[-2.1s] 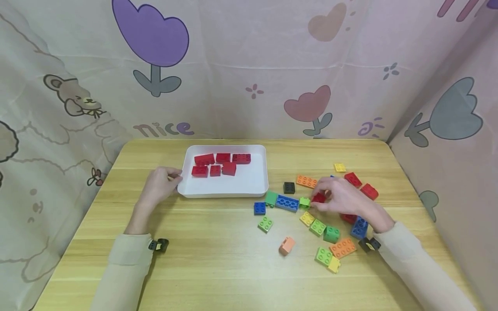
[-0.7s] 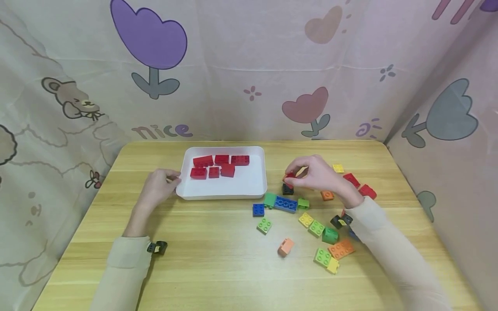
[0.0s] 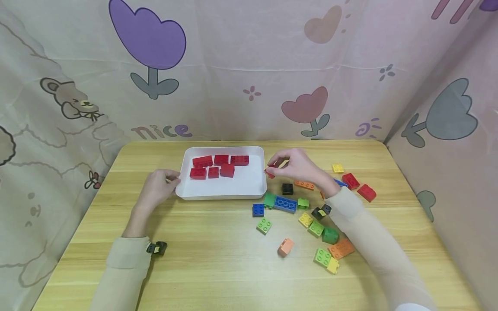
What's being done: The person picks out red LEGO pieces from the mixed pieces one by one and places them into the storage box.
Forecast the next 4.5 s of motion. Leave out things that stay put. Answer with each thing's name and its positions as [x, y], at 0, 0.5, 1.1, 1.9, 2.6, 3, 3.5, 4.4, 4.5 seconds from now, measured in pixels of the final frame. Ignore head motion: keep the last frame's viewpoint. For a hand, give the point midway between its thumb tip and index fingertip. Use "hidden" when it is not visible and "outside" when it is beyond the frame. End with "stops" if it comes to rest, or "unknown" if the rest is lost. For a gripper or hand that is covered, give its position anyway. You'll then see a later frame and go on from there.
red LEGO brick: [271, 172] [260, 169] [252, 166] [245, 171] stops
right hand: [263, 170] [252, 167] [242, 164] [235, 168] [234, 171] [235, 168] [237, 166] [250, 167] [253, 168]

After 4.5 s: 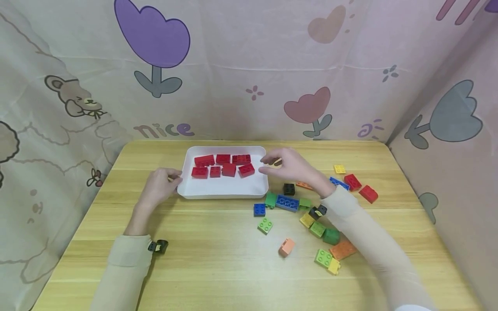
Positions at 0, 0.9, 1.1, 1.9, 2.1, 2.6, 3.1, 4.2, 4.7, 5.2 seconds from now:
long red LEGO brick: [352, 211] [352, 211] [352, 211] [352, 211] [352, 211] [352, 211] [352, 211] [350, 211] [344, 207] [332, 199]
right hand: [255, 167] [280, 175] [286, 176] [318, 185] [327, 189] [340, 198] [340, 211] [340, 218] [336, 209] [329, 199]

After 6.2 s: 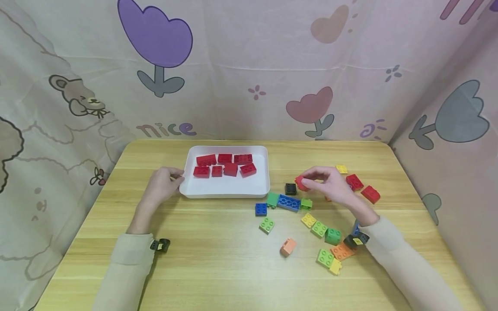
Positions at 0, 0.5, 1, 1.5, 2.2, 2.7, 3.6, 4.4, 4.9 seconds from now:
long red LEGO brick: [303, 182] [286, 176] [275, 170] [259, 168] [233, 175] [218, 178] [205, 184] stops
right hand: [298, 181] [281, 174] [269, 168] [250, 164] [221, 172] [204, 176] [193, 185] [193, 190] [194, 183]

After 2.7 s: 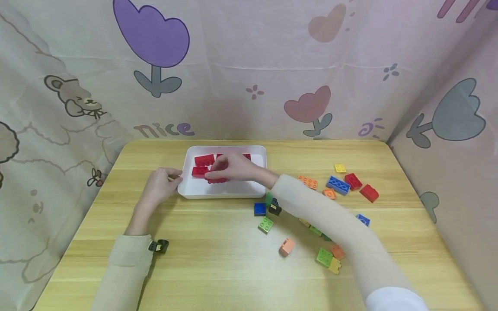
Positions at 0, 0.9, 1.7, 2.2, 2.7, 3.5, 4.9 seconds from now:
long red LEGO brick: [216, 178] [204, 184] stops
right hand: [202, 176] [191, 185] [191, 191] [192, 183] [198, 171] [221, 165] [306, 152]

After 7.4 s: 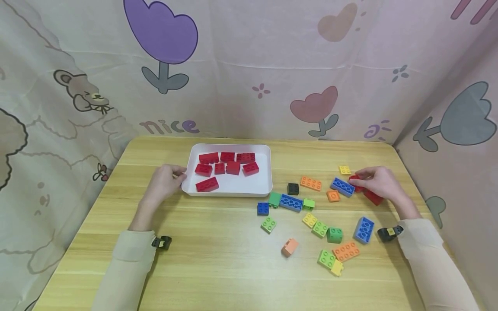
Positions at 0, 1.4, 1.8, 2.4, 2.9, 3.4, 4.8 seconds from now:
red LEGO brick: [357, 183] [337, 165] [324, 160] [306, 161] [289, 162] [274, 166] [234, 176]
right hand: [351, 179] [332, 159] [320, 155] [300, 156] [282, 158] [266, 161] [222, 176]

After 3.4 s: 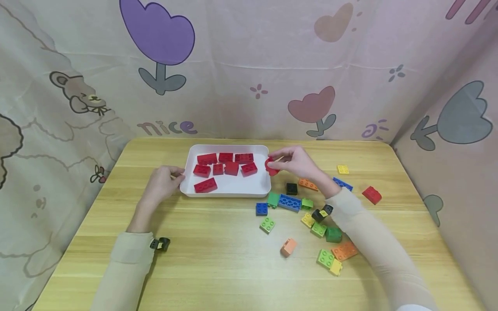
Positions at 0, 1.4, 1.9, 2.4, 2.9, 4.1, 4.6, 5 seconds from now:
red LEGO brick: [272, 166] [232, 177] [227, 182] [224, 185] stops
right hand: [265, 162] [220, 176] [215, 182] [212, 186] [214, 181] [258, 158] [285, 158] [310, 162]

